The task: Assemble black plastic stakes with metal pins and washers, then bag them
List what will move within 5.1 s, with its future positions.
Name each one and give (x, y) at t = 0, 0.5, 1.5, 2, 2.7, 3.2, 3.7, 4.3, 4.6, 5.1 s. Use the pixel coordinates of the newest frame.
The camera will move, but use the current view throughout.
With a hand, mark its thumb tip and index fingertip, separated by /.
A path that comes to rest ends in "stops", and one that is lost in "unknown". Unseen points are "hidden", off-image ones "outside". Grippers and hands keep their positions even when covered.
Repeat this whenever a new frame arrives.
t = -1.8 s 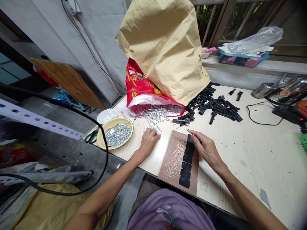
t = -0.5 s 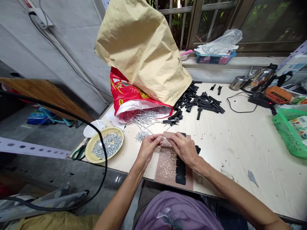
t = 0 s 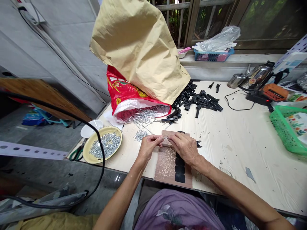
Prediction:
black plastic stake with metal pin: (186, 141) (188, 140) (203, 134) (201, 145) (202, 139) (211, 144) (221, 144) stops
black plastic stake with metal pin: hidden hidden hidden hidden hidden hidden (175, 120) (172, 106) (177, 127) (180, 137)
left hand: (164, 138)/(164, 139) (166, 139)/(165, 141) (171, 140)/(169, 133) (169, 139)/(170, 133) (168, 139)/(170, 134) (168, 139)/(169, 134) (161, 140)/(162, 135) (150, 141)/(152, 141) (151, 140)/(152, 141) (157, 136)/(158, 136)
right hand: (171, 140)/(171, 140) (173, 141)/(173, 142) (189, 132)/(188, 133) (188, 147)/(185, 148) (187, 144)/(186, 145) (199, 141)/(196, 140) (175, 127)/(174, 127) (174, 97)/(171, 98) (167, 124)/(165, 124) (165, 137)/(162, 136)

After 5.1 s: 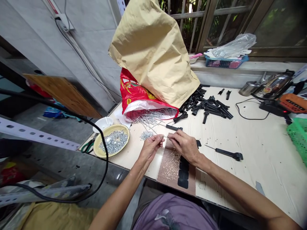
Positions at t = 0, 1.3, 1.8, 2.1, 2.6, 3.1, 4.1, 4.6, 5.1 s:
black plastic stake with metal pin: (186, 141) (189, 145) (208, 142) (206, 144) (203, 152) (220, 155) (226, 160) (230, 163) (230, 163)
black plastic stake with metal pin: (174, 128) (174, 128) (174, 128) (174, 128) (174, 128) (174, 128) (176, 130) (176, 139) (171, 138)
left hand: (163, 137)/(164, 137) (173, 139)/(172, 141) unknown
right hand: (172, 139)/(168, 138) (178, 142)/(177, 144) (195, 142)/(194, 143) (194, 148)/(192, 150) (192, 150)/(191, 151) (206, 148)/(205, 148) (171, 125)/(168, 123) (166, 138)/(162, 136) (162, 137)/(157, 133)

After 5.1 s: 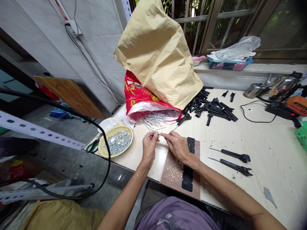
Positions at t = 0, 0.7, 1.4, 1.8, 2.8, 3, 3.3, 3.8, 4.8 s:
black plastic stake with metal pin: (175, 140) (175, 142) (178, 146) (174, 150) (191, 155) (197, 153) (201, 152) (203, 152) (206, 155)
left hand: (158, 133)/(157, 133) (157, 137)/(159, 134) (151, 150)/(151, 151) (120, 181)/(117, 183) (168, 145)/(169, 145) (176, 143)/(176, 143) (178, 140)/(178, 140) (181, 140)/(180, 141) (188, 143)/(187, 144)
right hand: (166, 139)/(161, 134) (165, 141)/(162, 138) (171, 144)/(167, 141) (167, 150)/(164, 146) (179, 153)/(171, 146) (185, 150)/(177, 144) (188, 148)/(181, 142) (189, 146)/(187, 146) (194, 148)/(190, 147)

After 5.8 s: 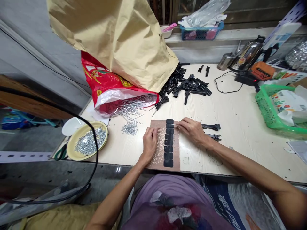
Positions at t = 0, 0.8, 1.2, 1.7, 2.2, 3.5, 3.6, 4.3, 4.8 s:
black plastic stake with metal pin: (189, 128) (186, 138) (186, 136) (190, 136) (190, 137) (193, 123) (191, 121) (188, 120) (187, 125)
left hand: (158, 130)/(160, 129) (165, 132)/(166, 131) (166, 131)/(165, 130) (168, 130)/(167, 128) (168, 130)/(167, 130) (162, 126)/(161, 122) (160, 127)/(160, 123) (156, 126)/(157, 122) (156, 127)/(157, 122)
right hand: (180, 126)/(176, 125) (175, 138)/(168, 135) (176, 135)/(170, 131) (176, 134)/(174, 132) (176, 133)/(175, 133) (178, 122)/(177, 122) (177, 126)/(177, 127) (175, 122)/(175, 122) (173, 125)/(174, 126)

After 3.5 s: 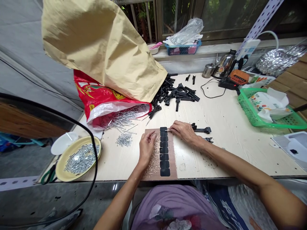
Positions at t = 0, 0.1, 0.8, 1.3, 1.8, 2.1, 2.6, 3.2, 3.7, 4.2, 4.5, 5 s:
black plastic stake with metal pin: (184, 128) (182, 127) (181, 128) (180, 133) (181, 141) (197, 138) (200, 140) (204, 143) stops
black plastic stake with metal pin: (155, 111) (155, 111) (155, 111) (155, 111) (155, 111) (153, 112) (160, 123) (167, 134) (164, 136) (154, 135) (153, 135) (158, 135)
left hand: (156, 135)/(155, 131) (154, 135)/(154, 131) (151, 135)/(151, 131) (151, 136)/(151, 131) (150, 135)/(151, 130) (148, 123)/(147, 122) (152, 135)/(152, 140) (131, 140)/(131, 142) (128, 139)/(129, 139) (126, 136)/(126, 137) (131, 136)/(132, 134) (133, 137)/(135, 135)
right hand: (171, 129)/(171, 129) (171, 133)/(171, 134) (169, 129)/(169, 129) (167, 133)/(168, 133) (168, 143)/(169, 147) (185, 136)/(184, 137) (155, 135)/(150, 137) (155, 139)/(152, 140) (152, 140)/(149, 140) (142, 136)/(137, 134) (140, 138)/(136, 135) (142, 138)/(142, 136)

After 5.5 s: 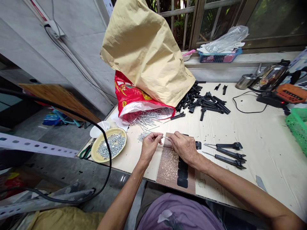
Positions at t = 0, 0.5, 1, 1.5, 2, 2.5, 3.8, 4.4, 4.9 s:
black plastic stake with metal pin: (186, 141) (187, 142) (187, 142) (186, 142) (210, 141) (212, 143) (210, 144) (211, 147) (209, 138)
left hand: (163, 136)/(162, 135) (166, 137)/(166, 135) (167, 135)/(167, 135) (168, 134)/(168, 134) (177, 139)/(176, 133) (190, 137)/(189, 141) (190, 137)/(190, 141) (177, 133)/(178, 130) (176, 133)/(178, 130)
right hand: (170, 138)/(171, 139) (172, 139)/(172, 138) (173, 139)/(173, 138) (173, 138)/(171, 138) (196, 138)/(195, 139) (197, 141)/(195, 140) (196, 143)/(193, 142) (194, 148)/(192, 150) (194, 138)/(192, 138)

